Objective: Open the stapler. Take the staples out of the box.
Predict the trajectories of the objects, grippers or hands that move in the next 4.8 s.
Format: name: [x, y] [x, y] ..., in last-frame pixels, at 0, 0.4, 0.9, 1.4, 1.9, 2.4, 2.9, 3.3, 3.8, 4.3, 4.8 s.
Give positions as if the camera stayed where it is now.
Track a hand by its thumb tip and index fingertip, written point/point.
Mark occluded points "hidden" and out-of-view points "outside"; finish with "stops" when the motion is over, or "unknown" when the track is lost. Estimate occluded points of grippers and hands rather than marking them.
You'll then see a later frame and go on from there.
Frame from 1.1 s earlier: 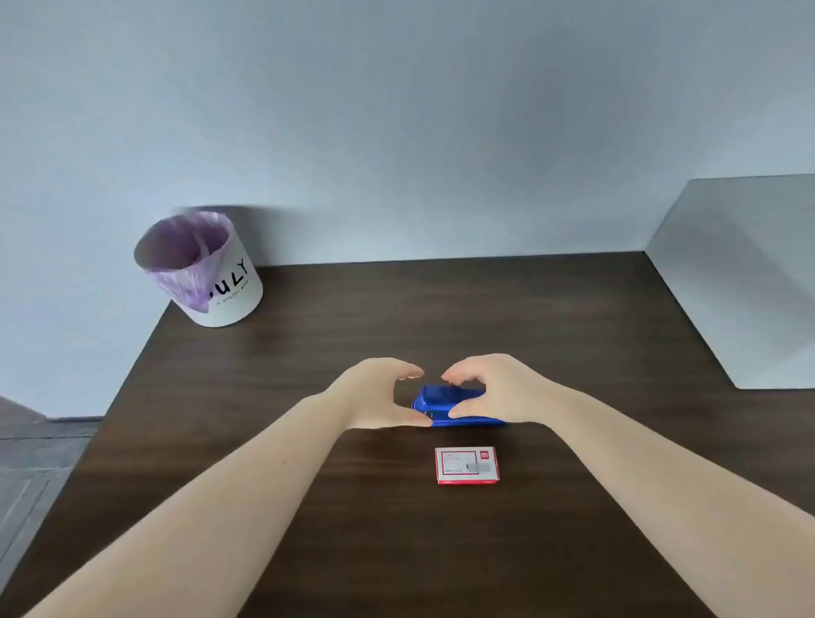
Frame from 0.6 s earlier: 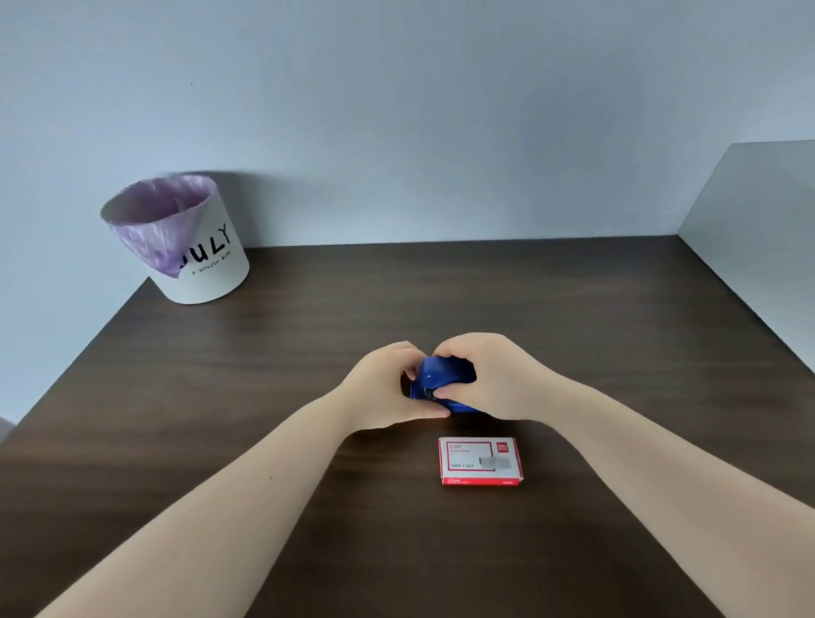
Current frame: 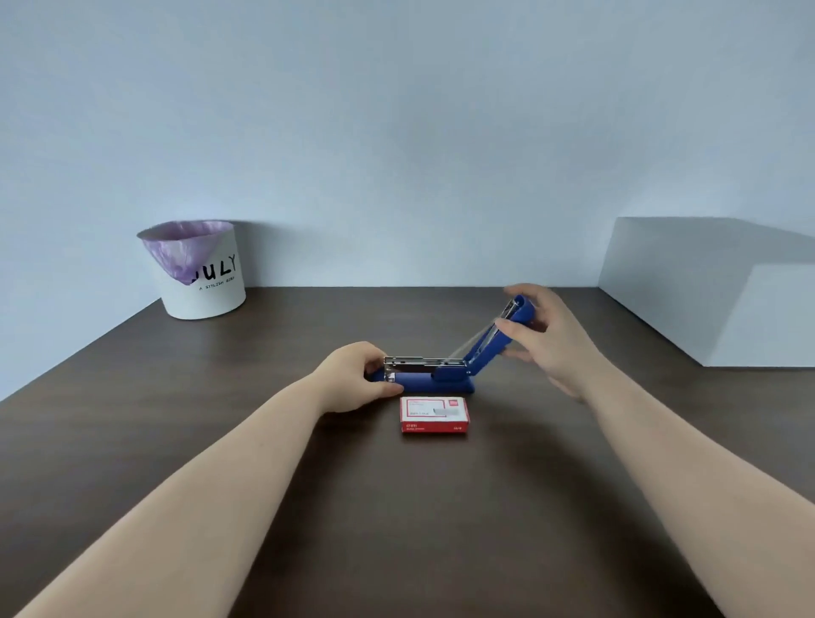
red and white staple box: [434, 414] [434, 414] [434, 414] [434, 413] [432, 390] [432, 394] [428, 397] [428, 400] [426, 407] [428, 412] [428, 417]
strip of silver staples: hidden hidden hidden hidden hidden [468, 405] [467, 409] [473, 374] [460, 376] [472, 358] [453, 349]
left hand: [402, 388]/[380, 382] [390, 391]/[384, 370] [392, 382]/[391, 370] [420, 432]/[419, 398] [415, 412]/[413, 380] [412, 411]/[412, 375] [410, 415]/[416, 382] [406, 419]/[410, 386] [410, 426]/[410, 392] [413, 430]/[415, 399] [411, 441]/[410, 395]
right hand: [498, 323]/[502, 299] [500, 378]/[498, 365] [465, 433]/[458, 391] [457, 427]/[455, 408] [476, 413]/[471, 383] [480, 414]/[473, 379] [470, 407]/[463, 411] [475, 380]/[473, 379] [468, 384]/[461, 385] [480, 359]/[472, 359] [462, 342]/[456, 350]

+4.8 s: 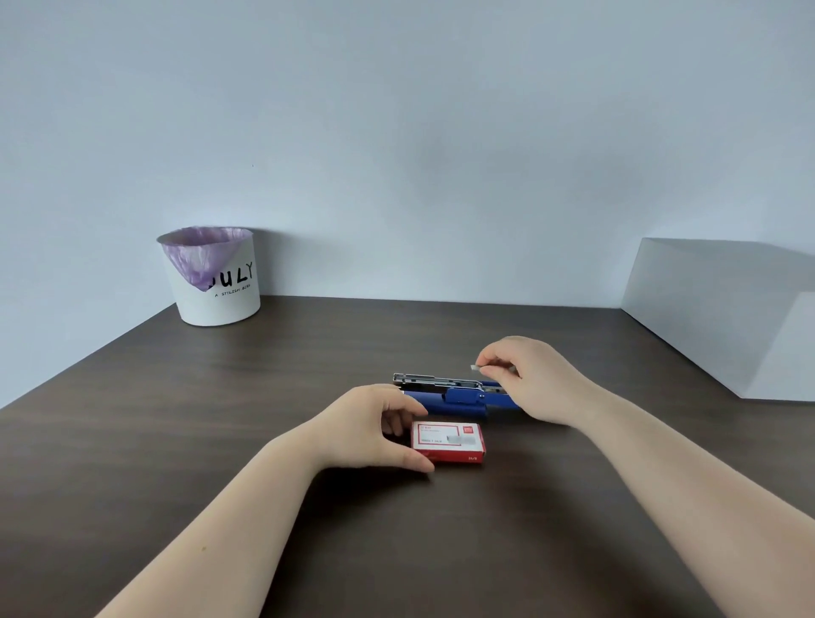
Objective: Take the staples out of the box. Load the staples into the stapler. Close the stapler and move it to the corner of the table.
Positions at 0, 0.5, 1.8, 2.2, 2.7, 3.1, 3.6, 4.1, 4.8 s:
blue stapler: [455, 395] [445, 395] [444, 395] [443, 395] [431, 397] [445, 395] [446, 397] [447, 389] [440, 387]
strip of silver staples: [476, 368] [465, 382] [452, 383] [450, 382] [412, 379] hidden hidden hidden hidden
left hand: [431, 466]/[430, 416] [386, 393]/[395, 370] [396, 403]/[402, 366] [397, 404]/[401, 366] [395, 405]/[401, 369] [395, 404]/[401, 368] [393, 407]/[401, 371] [393, 405]/[401, 368] [395, 405]/[396, 376]
right hand: [486, 362]/[479, 369] [474, 373]/[461, 377] [470, 367]/[460, 363] [466, 374]/[458, 388] [431, 373]/[424, 390] [462, 389]/[459, 361] [493, 405]/[504, 386] [434, 359]/[423, 304] [459, 393]/[463, 374]

